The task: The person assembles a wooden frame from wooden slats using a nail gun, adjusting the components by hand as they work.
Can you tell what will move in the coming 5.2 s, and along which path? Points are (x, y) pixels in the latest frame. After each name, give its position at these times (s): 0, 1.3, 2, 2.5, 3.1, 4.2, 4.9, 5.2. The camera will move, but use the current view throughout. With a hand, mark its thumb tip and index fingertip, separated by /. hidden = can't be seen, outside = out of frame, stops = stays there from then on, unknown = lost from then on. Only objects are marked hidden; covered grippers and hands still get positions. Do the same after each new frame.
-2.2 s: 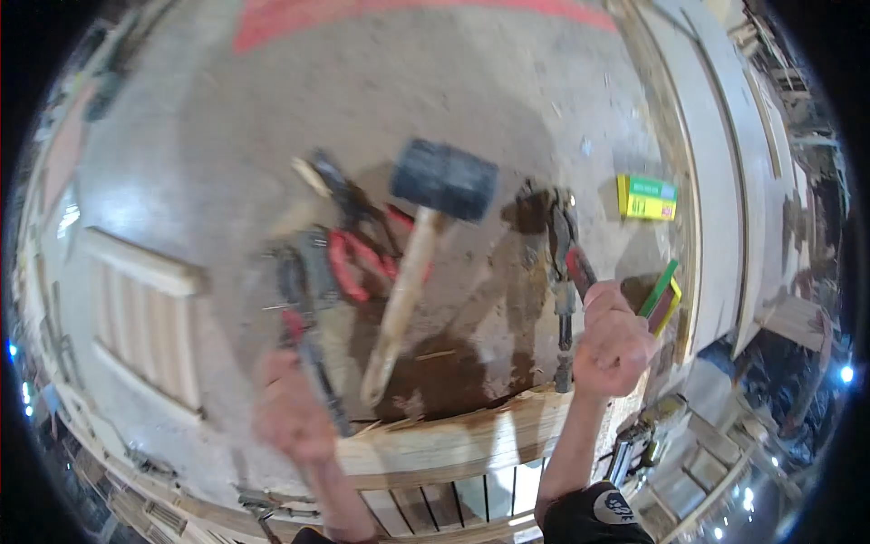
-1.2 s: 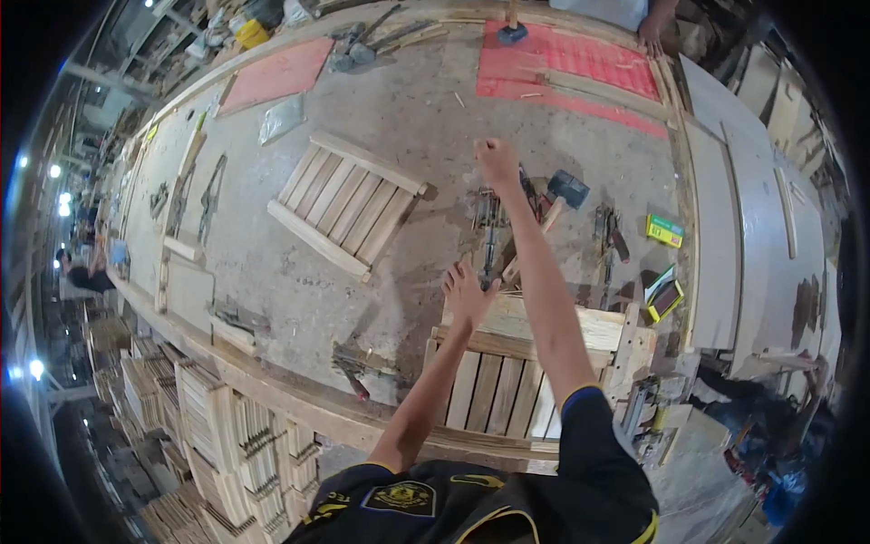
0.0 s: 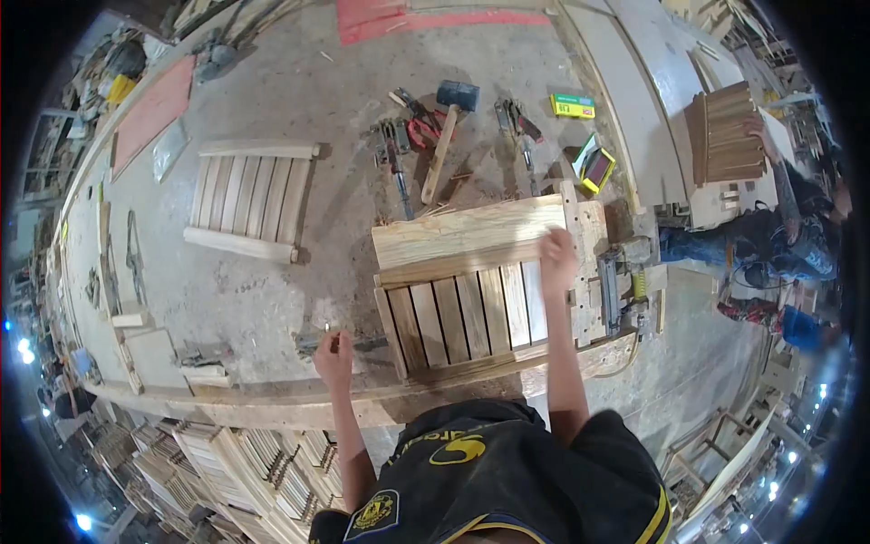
pneumatic nail gun: (628, 279) (582, 289) (575, 284) (545, 297) (533, 295) (455, 314) (427, 328) (459, 392)
left hand: (342, 334)/(343, 335) (337, 333)/(336, 330) (343, 335)/(338, 332) (340, 336)/(336, 334) (334, 336)/(332, 335) (324, 336)/(325, 334) (326, 332)/(327, 331) (339, 333)/(337, 335)
right hand: (542, 241)/(548, 231) (584, 277)/(580, 286) (573, 274)/(573, 284) (546, 287)/(545, 296) (534, 283)/(531, 294) (442, 309)/(454, 314) (418, 331)/(429, 335) (470, 405)/(458, 382)

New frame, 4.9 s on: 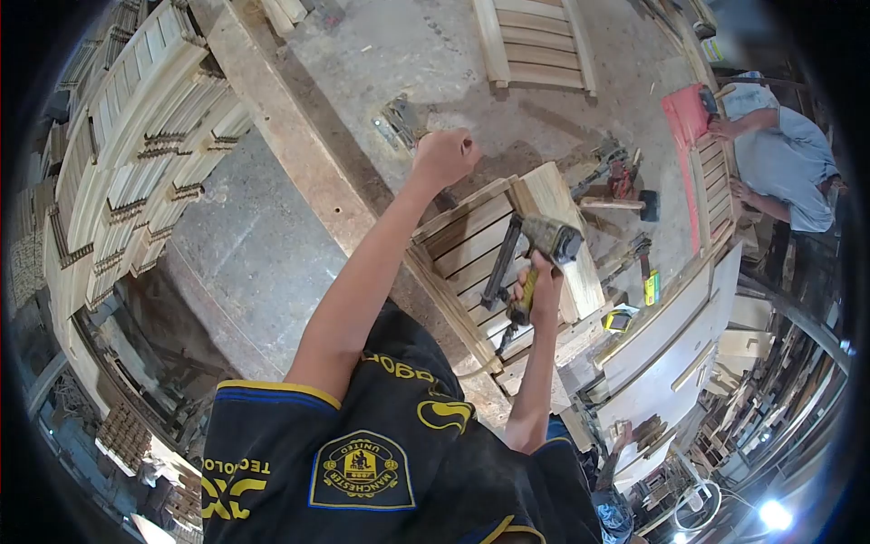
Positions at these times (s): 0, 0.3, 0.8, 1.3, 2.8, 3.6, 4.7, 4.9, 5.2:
pneumatic nail gun: (536, 258) (449, 310) (421, 290) (422, 288) (481, 369) (507, 392) hidden hidden hidden
red-handled toggle clamp: (605, 158) (605, 158) (605, 158) (605, 158) (605, 158) (605, 158) (599, 170) (625, 161) (609, 174)
red-handled toggle clamp: (636, 249) (636, 249) (636, 249) (636, 249) (636, 249) (636, 249) (637, 266) (659, 259) (643, 256)
long metal toggle clamp: (411, 132) (407, 133) (409, 133) (408, 130) (405, 138) (406, 138) (390, 114) stops
left hand: (475, 148)/(465, 146) (476, 163)/(461, 157) (490, 155)/(460, 160) (491, 149)/(463, 157) (472, 146)/(465, 145) (468, 142)/(461, 142) (609, 171)/(608, 184) (691, 150)/(686, 178) (748, 202)/(730, 190)
right hand: (538, 253)/(526, 261) (451, 330)/(462, 304) (422, 317)/(446, 288) (422, 318)/(444, 294) (477, 391)/(494, 371) (498, 408)/(507, 395) (685, 274)/(681, 265) (708, 273)/(698, 269) (567, 253)/(584, 254)

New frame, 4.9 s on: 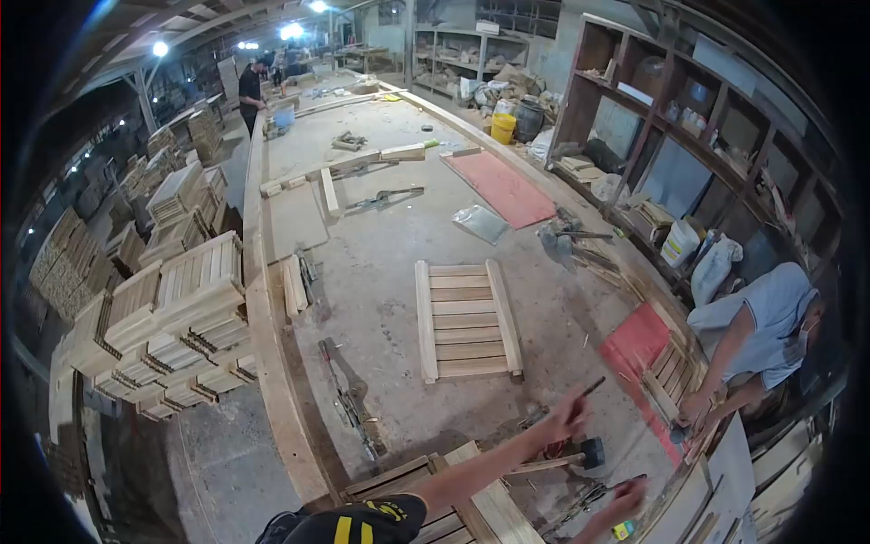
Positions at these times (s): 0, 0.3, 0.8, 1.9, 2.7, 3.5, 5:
pale slatted wooden panel: (428, 514) (421, 515) (431, 525) (335, 472) (203, 277) stops
left hand: (581, 386)/(579, 414) (595, 405)/(579, 405) (373, 488)/(374, 472) (274, 421)/(281, 406) (164, 275)/(159, 278) (165, 286)/(158, 285) (163, 287)/(158, 284)
right hand: (642, 483)/(631, 485) (488, 511)/(508, 511) outside (385, 519)/(396, 523) (233, 248)/(238, 249) (221, 249)/(234, 246) (217, 255)/(223, 258)

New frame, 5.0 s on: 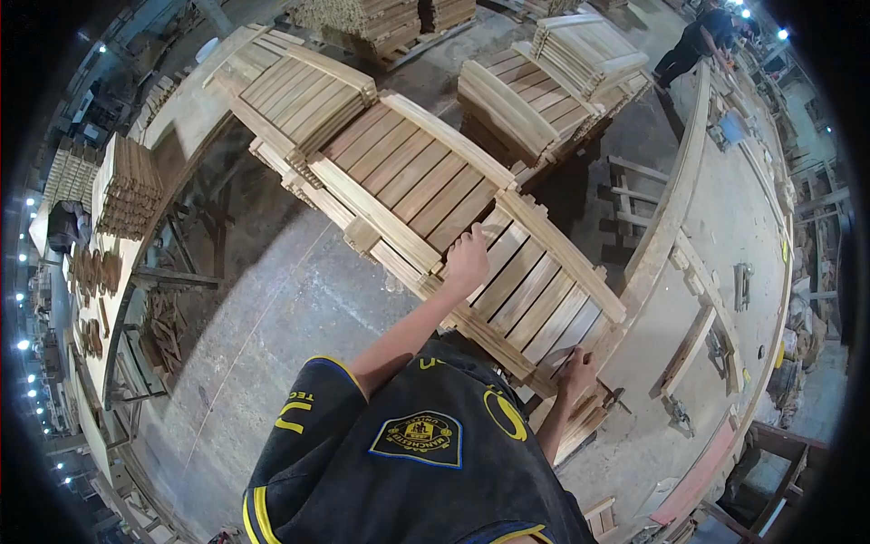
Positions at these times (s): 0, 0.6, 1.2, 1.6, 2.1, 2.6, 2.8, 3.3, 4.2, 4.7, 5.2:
pale slatted wooden panel: (530, 295) (531, 290) (531, 294) (531, 294) (533, 302) (544, 316) stops
brownish slatted wooden panel: (602, 522) (602, 522) (602, 522) (602, 522) (602, 522) (602, 522) (602, 522) (568, 533) outside outside outside
left hand: (480, 249)/(476, 231) (482, 248)/(473, 233) (487, 248)/(472, 240) (484, 243)/(474, 237) (479, 352)/(509, 343) (502, 437)/(517, 425) (494, 501)/(498, 494) (507, 532)/(508, 529) outside outside outside
right hand: (581, 347)/(580, 362) (582, 348)/(581, 357) (582, 346)/(584, 357) (586, 353)/(590, 359) (448, 498)/(449, 497) outside/(394, 540) outside (537, 537)/(544, 542) outside outside outside

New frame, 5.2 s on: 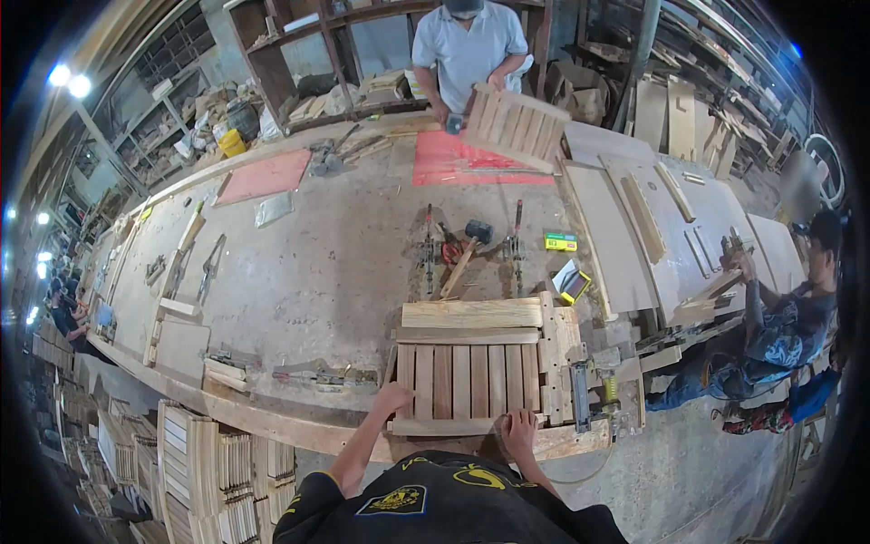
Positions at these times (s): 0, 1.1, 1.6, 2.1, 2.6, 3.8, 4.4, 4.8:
long metal toggle clamp: (324, 375) (324, 375) (330, 380) (336, 378) (342, 377) hidden hidden hidden
left hand: (410, 396)/(398, 399) (382, 387)/(379, 390) (269, 367)/(278, 366) (358, 380)/(361, 375) (345, 381)/(341, 389) (425, 181)/(438, 188) (422, 255)/(426, 264) (426, 272)/(424, 283)
right hand: (506, 421)/(510, 414) (505, 420)/(511, 412) (486, 405)/(499, 389) (500, 426)/(509, 414) (506, 418)/(516, 415) (514, 205)/(517, 222) (513, 244)/(516, 255) (558, 272)/(568, 266)

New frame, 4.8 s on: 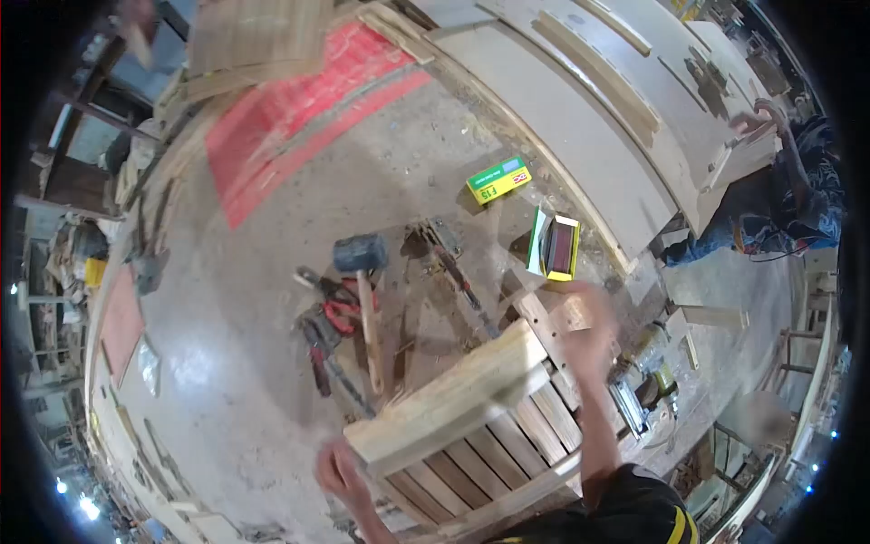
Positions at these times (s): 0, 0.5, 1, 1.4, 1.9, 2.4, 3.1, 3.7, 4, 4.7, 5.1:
pneumatic nail gun: (644, 374) (640, 374) (576, 430) (568, 427) (515, 464) (447, 492) (410, 514) outside (490, 536) (512, 530) (568, 498)
long metal toggle clamp: hidden (358, 523) (356, 536) (351, 541) (350, 543) outside (345, 543) (348, 539) stops
left hand: (337, 449)/(346, 448) (366, 523)/(366, 519) (359, 525)/(360, 524) (353, 530)/(356, 527) (350, 530)/(353, 525) (349, 534)/(353, 530) (348, 530)/(353, 527) (353, 530)/(359, 529) (352, 529)/(358, 528) (352, 525)/(353, 519) (352, 523)/(353, 520)
right hand: (553, 307)/(567, 287) (645, 375)/(656, 351) (574, 434)/(578, 429) (563, 433)/(568, 430) (515, 466)/(527, 472) (447, 496)/(456, 495) (413, 518)/(425, 517) outside outside/(493, 536) (531, 540)/(514, 524) (588, 510)/(577, 487)

